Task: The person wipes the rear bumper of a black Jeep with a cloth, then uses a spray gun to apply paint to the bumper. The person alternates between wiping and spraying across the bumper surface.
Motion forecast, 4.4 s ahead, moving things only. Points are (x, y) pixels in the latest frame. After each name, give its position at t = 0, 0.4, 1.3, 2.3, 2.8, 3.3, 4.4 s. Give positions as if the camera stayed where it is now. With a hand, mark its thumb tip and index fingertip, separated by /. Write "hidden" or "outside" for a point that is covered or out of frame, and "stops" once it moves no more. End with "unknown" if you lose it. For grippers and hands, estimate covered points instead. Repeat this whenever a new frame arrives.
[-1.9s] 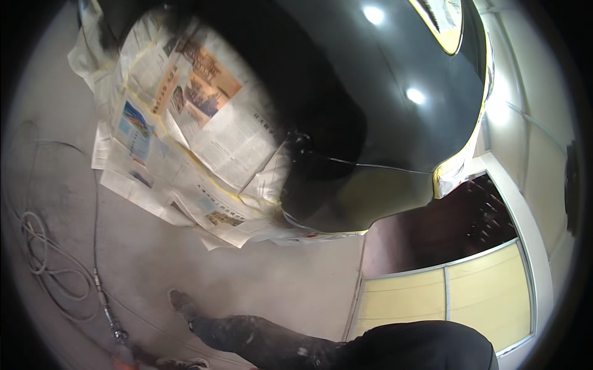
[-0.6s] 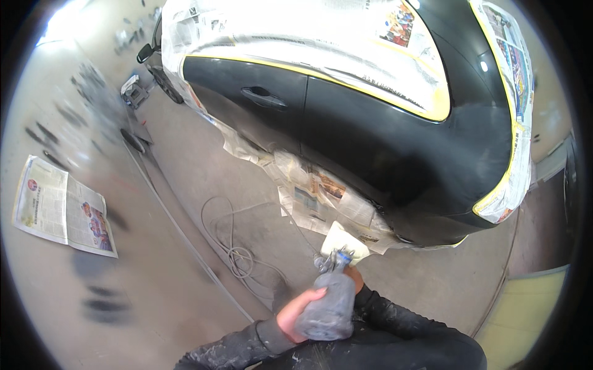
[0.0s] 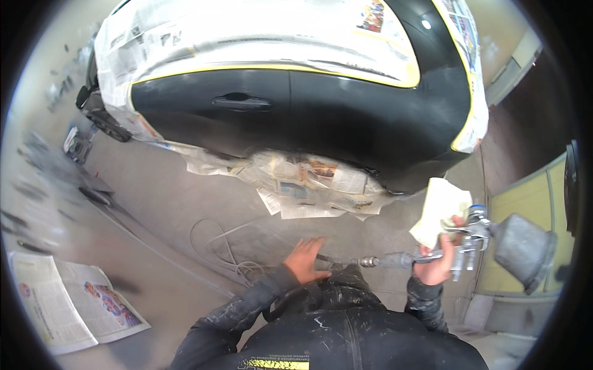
metal spray gun with grey cup: (486, 236) (531, 244) (468, 259) (454, 263) (444, 252) (426, 235) (427, 218)
pale yellow wiping cloth: (441, 211) (490, 226) (441, 242) (356, 133) (418, 67) (449, 111) (281, 86)
grey air hose: (324, 261) (355, 279) (422, 285) (430, 278) (414, 252) hidden (389, 245)
left hand: (331, 270)/(330, 241) (352, 287)/(347, 283) (440, 243)/(439, 244) (358, 137)/(348, 126) (404, 81)/(420, 69) (440, 128)/(454, 124) (299, 102)/(288, 79)
right hand: (444, 238)/(453, 216) (497, 263)/(508, 226) (449, 266)/(443, 254) (444, 270)/(440, 272) (435, 255)/(430, 257) (416, 233)/(411, 235) (408, 225)/(404, 227)

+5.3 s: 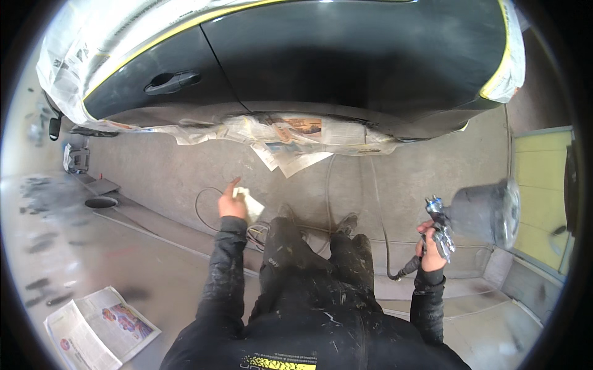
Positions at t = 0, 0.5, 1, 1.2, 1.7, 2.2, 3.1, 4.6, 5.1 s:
metal spray gun with grey cup: (451, 227) (416, 206) (387, 193) (387, 192) (397, 193) (400, 195) (370, 176) (284, 186) (400, 213)
pale yellow wiping cloth: (248, 203) (268, 146) (278, 124) (272, 128) (270, 138) (275, 154) hidden (298, 171) (297, 171)
grey air hose: (386, 250) (332, 212) (317, 211) (315, 211) (317, 211) (320, 196) (321, 193) (265, 193) (301, 213)
left hand: (238, 195)/(236, 179) (261, 142)/(235, 122) (268, 124)/(237, 112) (262, 126)/(231, 117) (256, 136)/(239, 123) (271, 151)/(276, 135) (279, 173)/(266, 171) (310, 164)/(314, 161) (303, 158)/(305, 156)
right hand: (430, 228)/(426, 224) (389, 203)/(395, 199) (367, 195)/(374, 192) (368, 193)/(376, 191) (380, 194)/(385, 191) (386, 200)/(384, 187) (355, 181)/(356, 176) (284, 195)/(284, 189) (395, 218)/(385, 209)

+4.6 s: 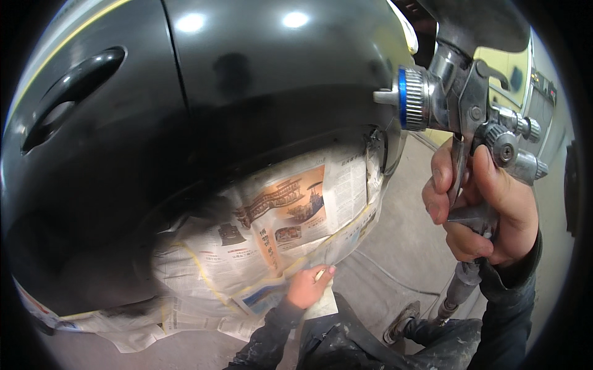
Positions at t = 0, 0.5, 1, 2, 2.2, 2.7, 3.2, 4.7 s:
metal spray gun with grey cup: (468, 97) (486, 134) (474, 154) (437, 166) (446, 144) (451, 154) (450, 135) (470, 121)
pale yellow wiping cloth: (322, 298) (317, 304) (327, 309) (387, 305) (392, 287) (363, 281) (351, 288) (485, 191)
grey air hose: (398, 282) (405, 315) (405, 294) (436, 229) (459, 201) (431, 245) (465, 204) (452, 217)
left hand: (333, 271)/(330, 270) (313, 278)/(311, 279) (316, 289)/(313, 290) (378, 303)/(375, 307) (383, 283)/(390, 293) (351, 271)/(349, 282) (342, 281)/(337, 289) (513, 188)/(517, 185)
right hand: (479, 134)/(448, 179) (487, 149)/(475, 161) (469, 162)/(461, 166) (436, 176)/(431, 181) (447, 154)/(443, 161) (448, 159)/(444, 165) (451, 149)/(445, 158) (466, 126)/(461, 131)

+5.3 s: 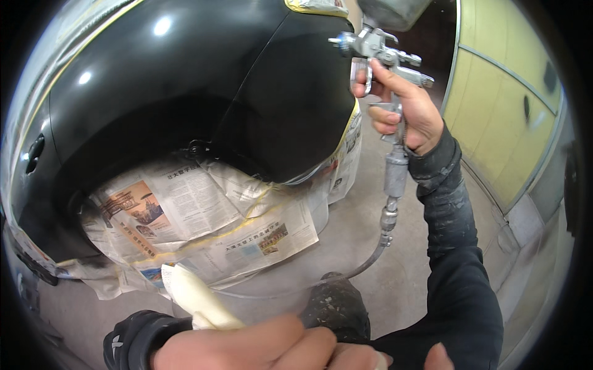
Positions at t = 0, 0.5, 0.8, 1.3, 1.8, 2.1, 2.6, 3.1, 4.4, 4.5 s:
metal spray gun with grey cup: (378, 48) (432, 95) (391, 139) (373, 185) (363, 191) (371, 190) (371, 195) (372, 191) stops
pale yellow wiping cloth: (196, 298) (196, 316) (187, 299) (208, 285) (248, 228) (262, 227) (262, 217) (186, 205) (118, 204) (119, 204)
grey air hose: (320, 285) (327, 293) (309, 285) (292, 291) (292, 285) (292, 287) (288, 289) (273, 295) (261, 303) (261, 303)
left hand: (330, 347)/(361, 347) (179, 284)/(179, 271) (172, 267)/(172, 267) (203, 256)/(183, 230) (244, 194)/(222, 158) (256, 196)/(231, 163) (255, 191)/(221, 162) (168, 177)/(123, 178) (100, 185)/(85, 191) (100, 184)/(85, 191)
right hand: (381, 64)/(366, 82) (428, 107)/(417, 117) (387, 158)/(374, 171) (363, 200)/(354, 208) (352, 211)/(341, 217) (362, 209)/(350, 217) (363, 213)/(350, 219) (367, 210)/(354, 217) stops

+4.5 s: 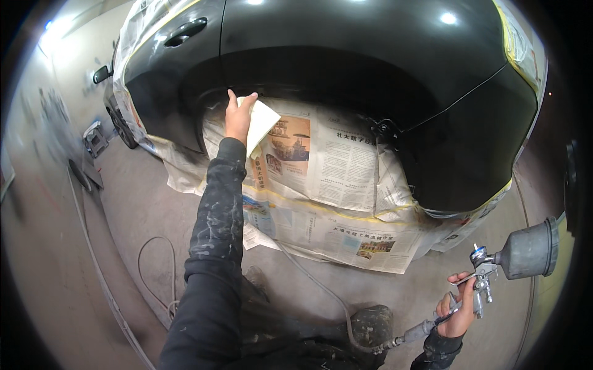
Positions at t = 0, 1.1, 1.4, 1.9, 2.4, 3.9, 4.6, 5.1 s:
metal spray gun with grey cup: (487, 265) (489, 269) (489, 267) (447, 254) (393, 245) (270, 134) (281, 173) (235, 134)
pale yellow wiping cloth: (261, 124) (374, 213) (293, 244) (163, 234) (139, 241) (145, 47) outside (176, 23)
grey air hose: (334, 296) (341, 300) (341, 309) (311, 302) (277, 305) hidden hidden (112, 194)
left hand: (254, 96)/(230, 93) (398, 180)/(394, 150) (315, 231)/(312, 228) (144, 228)/(156, 222) (127, 240)/(129, 230) (156, 37)/(157, 31) (344, 10)/outside (179, 21)/(184, 19)
right hand: (476, 279)/(463, 278) (476, 281)/(464, 279) (477, 281)/(464, 279) (431, 270)/(415, 270) (376, 262)/(365, 262) (245, 152)/(253, 165) (250, 184)/(260, 193) (217, 157)/(225, 165)

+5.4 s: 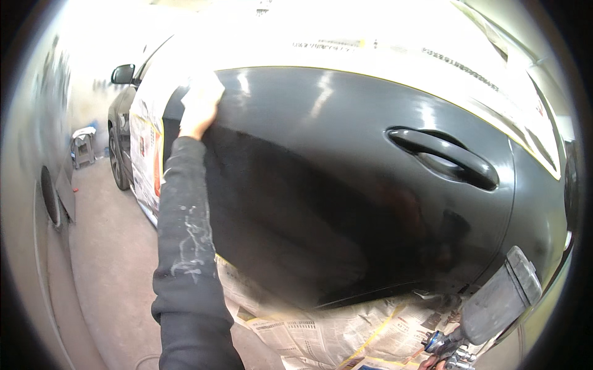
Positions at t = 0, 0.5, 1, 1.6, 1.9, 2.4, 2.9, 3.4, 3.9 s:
metal spray gun with grey cup: (461, 338) (455, 342) (445, 338) (447, 349) (453, 351) (470, 369) outside outside outside
pale yellow wiping cloth: (204, 91) (185, 178) (191, 164) (197, 178) (191, 225) (235, 268) (220, 274) (213, 258) (327, 336)
grey air hose: outside (150, 353) (152, 349) (157, 356) (163, 352) (187, 365) outside outside outside
left hand: (216, 91)/(216, 84) (192, 175)/(189, 170) (204, 169)/(192, 159) (206, 186)/(192, 177) (194, 220)/(188, 220) (230, 266)/(231, 260) (214, 268)/(212, 263) (218, 260)/(218, 254) (331, 343)/(333, 337)
right hand: (440, 361)/(427, 363) (429, 367)/(415, 369) (420, 366)/(408, 367) outside outside outside outside outside outside

